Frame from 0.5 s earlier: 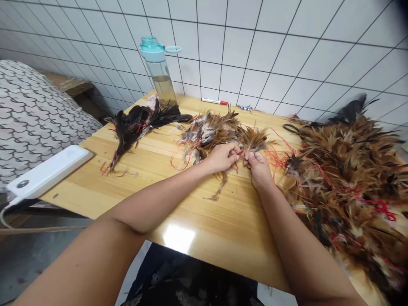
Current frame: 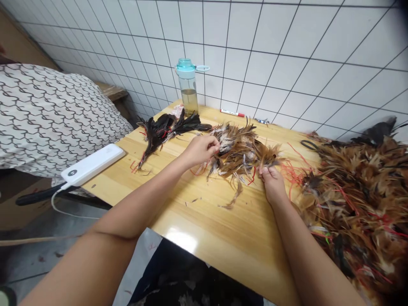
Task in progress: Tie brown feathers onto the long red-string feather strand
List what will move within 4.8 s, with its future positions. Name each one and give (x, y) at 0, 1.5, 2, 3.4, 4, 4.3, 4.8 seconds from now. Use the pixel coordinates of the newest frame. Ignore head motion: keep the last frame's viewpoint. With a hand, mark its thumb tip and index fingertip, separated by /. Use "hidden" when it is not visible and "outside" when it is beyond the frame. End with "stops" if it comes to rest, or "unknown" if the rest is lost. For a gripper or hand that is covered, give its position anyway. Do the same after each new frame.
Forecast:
single pale brown feather: hidden (210, 132) (206, 124) (237, 150) (252, 159) hidden hidden
left hand: (218, 149)/(220, 151) (208, 136)/(208, 136) (201, 122)/(201, 124) (254, 165)/(246, 165) (248, 174)/(250, 172) (250, 173)/(249, 175) (247, 166)/(244, 166)

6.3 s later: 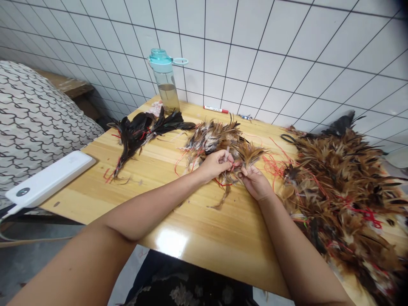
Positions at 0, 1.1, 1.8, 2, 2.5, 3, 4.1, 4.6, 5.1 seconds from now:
left hand: (232, 166)/(231, 161) (234, 166)/(230, 165) (230, 166)/(234, 165) (232, 168)/(231, 171) (235, 167)/(231, 167) (232, 166)/(228, 166) (236, 173)/(234, 171) (236, 173)/(234, 172) (228, 165)/(228, 166)

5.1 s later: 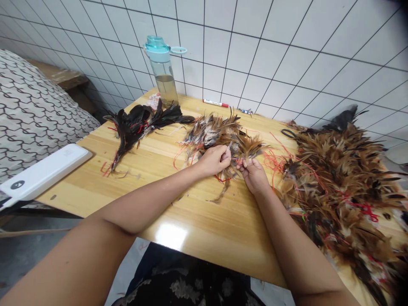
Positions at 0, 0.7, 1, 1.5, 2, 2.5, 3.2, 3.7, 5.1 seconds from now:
left hand: (227, 159)/(227, 161) (227, 157)/(231, 155) (235, 169)/(236, 164) (233, 165)/(232, 166) (236, 168)/(236, 166) (231, 161)/(228, 163) (234, 164)/(234, 159) (236, 165)/(238, 164) (237, 166)/(234, 168)

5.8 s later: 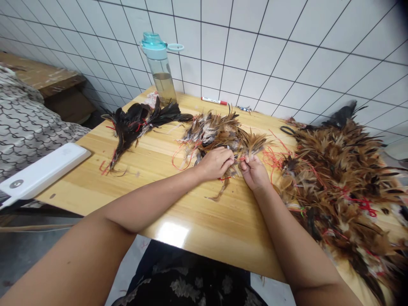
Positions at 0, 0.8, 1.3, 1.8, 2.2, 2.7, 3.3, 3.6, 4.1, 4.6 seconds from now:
small brown feather bunch with red string: (252, 144) (250, 145) (253, 144) (249, 145) (248, 146) (249, 146) (244, 145) (240, 147) (242, 146) (235, 148)
single pale brown feather: hidden hidden (213, 152) (203, 133) (200, 138) (202, 137) (235, 152) hidden hidden hidden
left hand: (234, 160)/(231, 164) (229, 153)/(227, 158) (218, 134)/(221, 141) (199, 104)/(207, 110) (192, 115)/(198, 116) (195, 116)/(197, 108) (231, 154)/(232, 155) (229, 157)/(229, 159) (226, 155)/(229, 154) (228, 161)/(231, 161)
right hand: (243, 154)/(250, 160) (242, 157)/(249, 160) (245, 154)/(251, 159) (242, 155)/(245, 160) (241, 156)/(245, 159) (241, 156)/(244, 157) (235, 159)/(238, 158) (233, 160)/(235, 158) (234, 158)/(235, 154) (231, 162)/(234, 169)

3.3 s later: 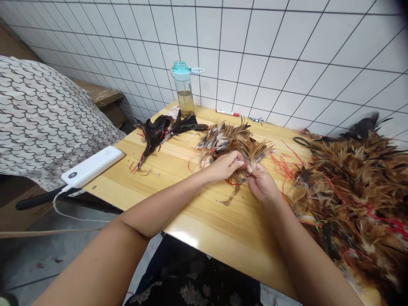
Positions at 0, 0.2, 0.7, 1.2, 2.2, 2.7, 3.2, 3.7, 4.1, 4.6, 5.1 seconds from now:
small brown feather bunch with red string: (254, 153) (251, 155) (252, 154) (246, 156) (254, 154) (257, 153) (253, 153) (257, 154) (254, 154) (247, 155) (247, 155)
left hand: (242, 162)/(242, 163) (240, 164)/(240, 166) (237, 162)/(240, 161) (239, 168)/(241, 168) (238, 168)/(241, 160) (239, 169)/(243, 160) (242, 171)/(237, 161) (233, 176)/(238, 166) (227, 179)/(226, 178) (231, 165)/(229, 167) (233, 164)/(232, 167)
right hand: (246, 166)/(248, 165) (243, 166)/(245, 165) (245, 165)/(245, 162) (242, 169)/(244, 175) unknown

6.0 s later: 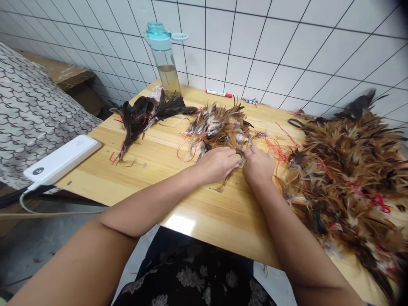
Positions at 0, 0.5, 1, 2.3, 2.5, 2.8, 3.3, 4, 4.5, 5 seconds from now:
small brown feather bunch with red string: (235, 142) (221, 159) (235, 149) stops
left hand: (238, 162)/(235, 166) (228, 149)/(227, 153) (236, 156)/(235, 161) (234, 153)/(232, 158) (235, 156)/(233, 159) (238, 156)/(233, 161) (237, 151)/(232, 154) (237, 155)/(234, 155) (234, 163)/(236, 160) (233, 163)/(234, 160)
right hand: (247, 155)/(243, 157) (237, 165)/(231, 169) (245, 149)/(243, 160) (232, 158)/(237, 158) (233, 158)/(237, 158) (233, 157)/(236, 157) (229, 159)/(232, 164) (234, 160)/(235, 167) (233, 166)/(228, 170) (233, 166)/(233, 174)

